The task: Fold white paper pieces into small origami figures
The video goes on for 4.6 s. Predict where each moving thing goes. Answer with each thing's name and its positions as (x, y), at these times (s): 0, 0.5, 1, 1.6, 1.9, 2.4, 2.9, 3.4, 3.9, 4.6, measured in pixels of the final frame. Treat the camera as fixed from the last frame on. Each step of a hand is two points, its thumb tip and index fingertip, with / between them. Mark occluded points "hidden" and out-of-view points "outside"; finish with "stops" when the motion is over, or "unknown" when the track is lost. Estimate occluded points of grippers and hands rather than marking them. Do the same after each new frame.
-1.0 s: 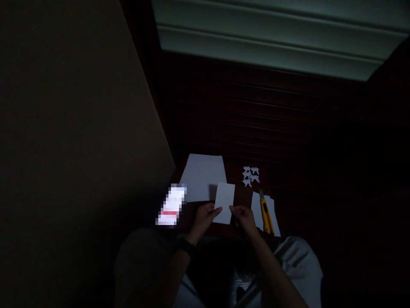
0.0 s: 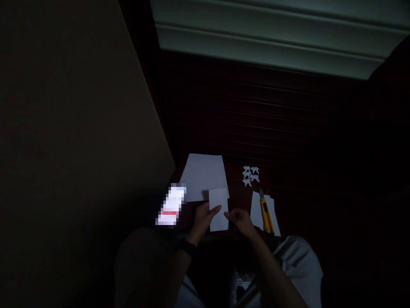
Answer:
small folded white paper piece: (218, 210) (218, 210) (217, 208) (216, 206) (215, 205) (214, 204) (219, 213) (219, 216) (222, 224) (220, 238)
left hand: (220, 207)/(221, 205) (219, 207)/(219, 204) (219, 206)/(219, 203) (217, 205)/(217, 202) (216, 203)/(216, 201) (214, 203)/(214, 199) (221, 209)/(221, 204) (216, 205)/(217, 202) (210, 202)/(215, 201) (225, 231)/(224, 230)
right hand: (228, 213)/(229, 220) (227, 213)/(229, 221) (226, 215)/(227, 220) (226, 215)/(228, 221) (227, 213)/(227, 224) (228, 216)/(229, 224) (230, 209)/(228, 212) (231, 213)/(228, 212) (232, 218)/(230, 217) (235, 228)/(228, 234)

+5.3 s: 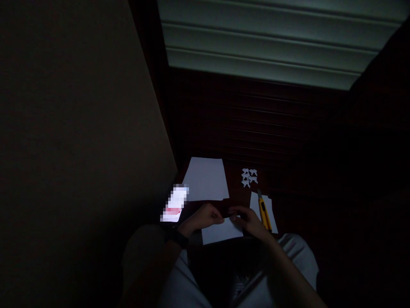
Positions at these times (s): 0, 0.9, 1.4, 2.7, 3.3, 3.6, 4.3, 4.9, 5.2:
small folded white paper piece: (222, 230) (234, 224) (227, 226) (225, 210) (234, 211) (238, 209) (233, 207) (229, 204) (229, 208)
left hand: (223, 221)/(222, 224) (212, 222)/(215, 223) (226, 220)/(225, 222) (218, 205)/(222, 205) (221, 209)/(225, 211) (221, 212)/(224, 215) (233, 218)/(231, 196) (231, 217)/(224, 194) (230, 210)/(224, 196)
right hand: (235, 217)/(231, 209) (244, 211)/(243, 214) (236, 215)/(235, 217) (237, 209)/(235, 206) (246, 203)/(243, 202) (250, 199)/(249, 201) (241, 203)/(238, 202) (233, 207)/(235, 216) (237, 207)/(236, 214)

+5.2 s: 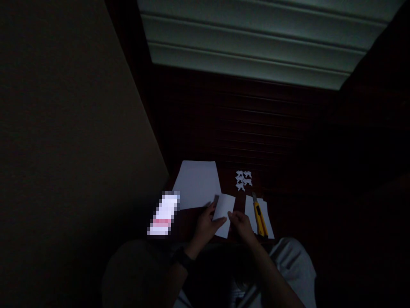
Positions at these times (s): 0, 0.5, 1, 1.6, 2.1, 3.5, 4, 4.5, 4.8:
small folded white paper piece: (224, 215) (222, 221) (222, 222) (222, 222) (223, 224) (223, 224) (223, 222) (223, 223) (222, 229)
left hand: (225, 218)/(217, 202) (216, 217)/(218, 220) (216, 219)/(218, 221) (215, 219)/(217, 220) stops
right hand: (232, 214)/(231, 221) (229, 220)/(228, 221) (229, 220)/(227, 220) (230, 221)/(227, 220) (229, 223)/(225, 219) stops

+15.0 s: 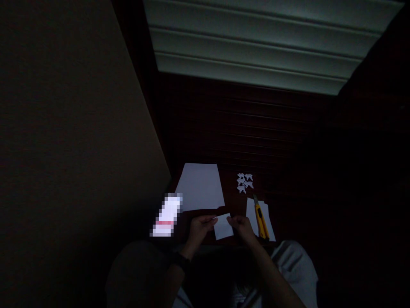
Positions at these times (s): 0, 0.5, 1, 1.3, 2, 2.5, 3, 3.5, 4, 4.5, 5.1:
small folded white paper piece: (223, 226) (223, 226) (223, 226) (223, 225) (222, 226) (223, 225) (222, 224) (222, 224) (222, 222) (221, 231) (219, 238)
left hand: (216, 220)/(216, 216) (216, 219)/(215, 215) (215, 219)/(215, 216) (215, 219)/(215, 216) (215, 219)/(215, 216) (215, 219)/(215, 215) (214, 218)/(215, 215) (215, 218)/(215, 214) (214, 217)/(214, 213) (216, 219)/(218, 218) (220, 219)/(219, 225)
right hand: (231, 218)/(233, 227) (231, 219)/(233, 227) (231, 218)/(232, 227) (231, 219)/(232, 226) (230, 218)/(231, 226) (231, 218)/(231, 224) (230, 219)/(232, 225) (231, 220)/(232, 225) (230, 218)/(231, 224) (229, 223)/(230, 229) (227, 227)/(228, 234)

